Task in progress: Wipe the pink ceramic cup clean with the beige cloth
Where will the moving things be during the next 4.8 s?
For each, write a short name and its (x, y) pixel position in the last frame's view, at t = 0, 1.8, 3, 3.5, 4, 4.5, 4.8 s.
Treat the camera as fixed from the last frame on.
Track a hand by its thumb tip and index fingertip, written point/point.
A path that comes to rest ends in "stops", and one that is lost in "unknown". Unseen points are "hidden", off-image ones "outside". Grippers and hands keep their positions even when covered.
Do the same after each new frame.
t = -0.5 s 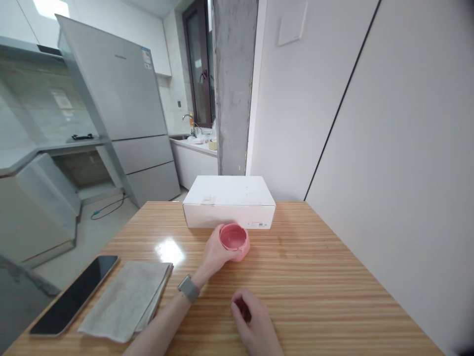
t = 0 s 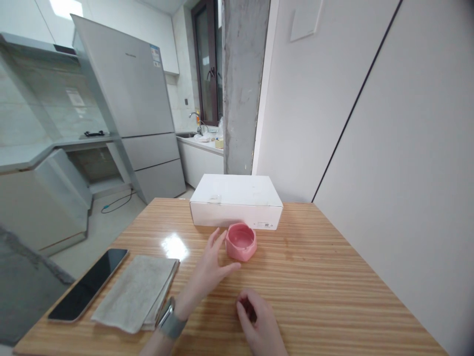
pink ceramic cup: (241, 241) (241, 241) (237, 241) (229, 252) (234, 247) (230, 255) (233, 246)
beige cloth: (139, 291) (251, 294) (253, 234) (240, 243) (244, 243) (242, 247) (244, 240)
right hand: (238, 303)/(236, 311) (266, 284)/(256, 296) (247, 250)/(238, 248) (236, 265)/(235, 265) (237, 257)/(239, 266) (238, 265)/(241, 275) (235, 252)/(236, 262)

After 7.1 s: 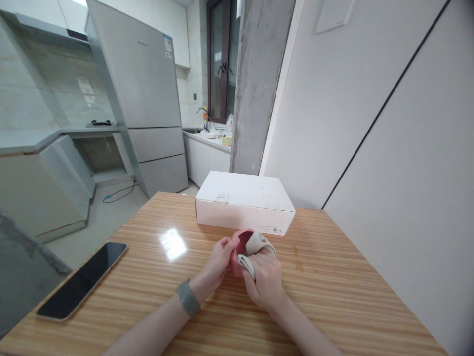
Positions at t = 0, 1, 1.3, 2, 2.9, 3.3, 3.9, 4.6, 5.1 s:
pink ceramic cup: (242, 253) (242, 254) (243, 250) (237, 263) (242, 262) (236, 268) (242, 249) (236, 267) hidden
beige cloth: (255, 249) (256, 249) (259, 249) (252, 258) (257, 253) (251, 260) (255, 244) (248, 258) (254, 247)
left hand: (239, 237)/(245, 244) (242, 243)/(238, 248) (241, 239)/(247, 242) (239, 245)/(237, 258) (235, 232)/(248, 253) (237, 244)/(240, 252) (236, 238)/(242, 239) (239, 243)/(242, 253) unknown
right hand: (245, 265)/(246, 277) (245, 266)/(248, 275) (245, 267)/(247, 274) (245, 283)/(251, 289) (252, 271)/(259, 284) (244, 286)/(252, 294) (244, 262)/(246, 271) (239, 284)/(245, 286) (242, 268)/(243, 274)

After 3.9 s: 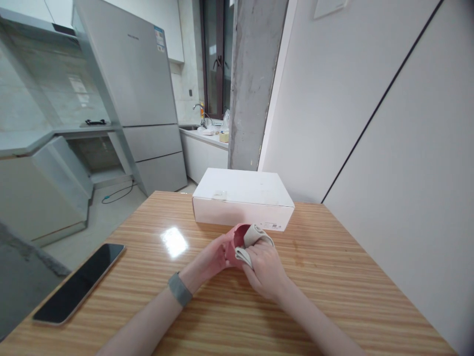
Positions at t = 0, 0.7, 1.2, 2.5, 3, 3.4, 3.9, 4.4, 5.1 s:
pink ceramic cup: (241, 246) (235, 264) hidden (241, 248) (239, 253) (238, 257) (239, 251) stops
beige cloth: (254, 241) (248, 255) (253, 244) (256, 244) (249, 260) (251, 254) (256, 250) stops
left hand: (235, 235)/(242, 236) (238, 241)/(241, 250) unknown
right hand: (243, 260)/(245, 268) (239, 282)/(245, 283) (241, 265)/(243, 271) (245, 265)/(248, 273) (241, 290)/(249, 291) (242, 284)/(247, 285) (245, 273)/(249, 280) (246, 279)/(249, 284) (250, 274)/(256, 282)

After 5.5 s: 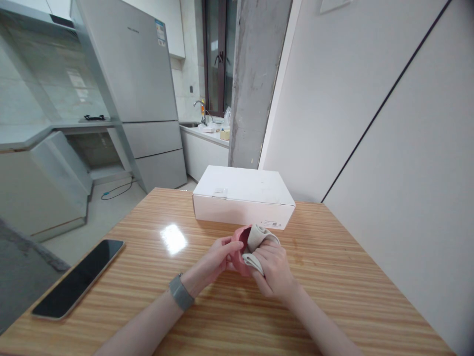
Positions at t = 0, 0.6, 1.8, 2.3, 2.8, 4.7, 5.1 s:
pink ceramic cup: (244, 250) (243, 253) (238, 258) (241, 250) (238, 237) (247, 255) (247, 254)
beige cloth: (257, 244) (256, 248) (252, 254) (257, 249) (280, 227) (266, 236) (267, 235)
left hand: (244, 243)/(246, 248) (238, 232)/(251, 238) (239, 233)/(249, 240) (239, 236)/(239, 242) (226, 221)/(234, 222) (237, 234)/(247, 233) (238, 236)/(249, 232)
right hand: (250, 265)/(251, 273) (252, 272)/(257, 281) (247, 283)/(252, 287) (255, 272)/(249, 280) (298, 221)/(285, 215) (266, 234)/(258, 233) (267, 233)/(260, 232)

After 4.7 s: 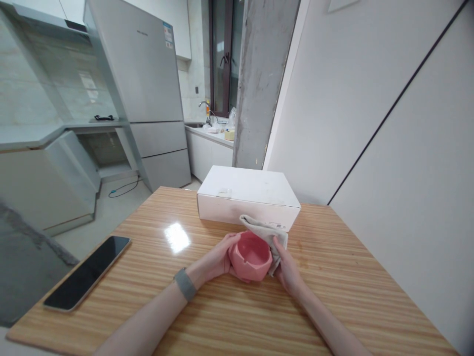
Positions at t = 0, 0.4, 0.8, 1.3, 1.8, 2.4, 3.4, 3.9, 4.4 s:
left hand: (240, 234)/(250, 233) (242, 236)/(253, 233) (240, 234)/(253, 238) (242, 236)/(256, 239) (238, 235)/(248, 244) (238, 242)/(247, 240) (237, 238)/(249, 241) (241, 240)/(247, 239) (239, 241)/(249, 243)

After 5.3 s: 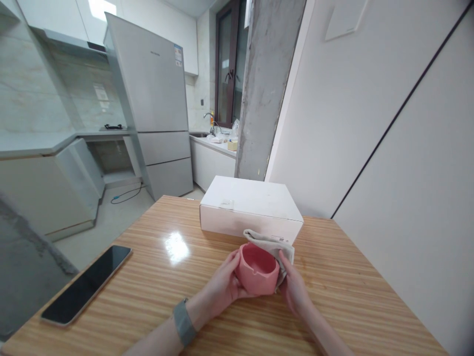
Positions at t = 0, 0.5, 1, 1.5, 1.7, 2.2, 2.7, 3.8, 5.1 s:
pink ceramic cup: (258, 270) (256, 276) (252, 270) (256, 268) (259, 280) (253, 278) (251, 267) (252, 271) (249, 278)
beige cloth: (276, 248) (270, 249) (271, 249) (274, 249) (271, 247) (269, 249) (270, 250) (273, 249) (267, 255)
left hand: (241, 251)/(248, 250) (243, 256)/(256, 261) (240, 254)/(248, 252) (239, 249)/(249, 253) (241, 255)/(252, 266) (239, 254)/(249, 260) (240, 254)/(244, 253) (240, 254)/(248, 255) (240, 254)/(249, 259)
right hand: (277, 248)/(266, 247) (273, 251)/(259, 254) (274, 251)/(264, 248) (276, 250)/(267, 246) (276, 250)/(263, 249) (274, 254)/(264, 247) (271, 256)/(265, 245) (276, 251)/(268, 242) (272, 250)/(259, 252)

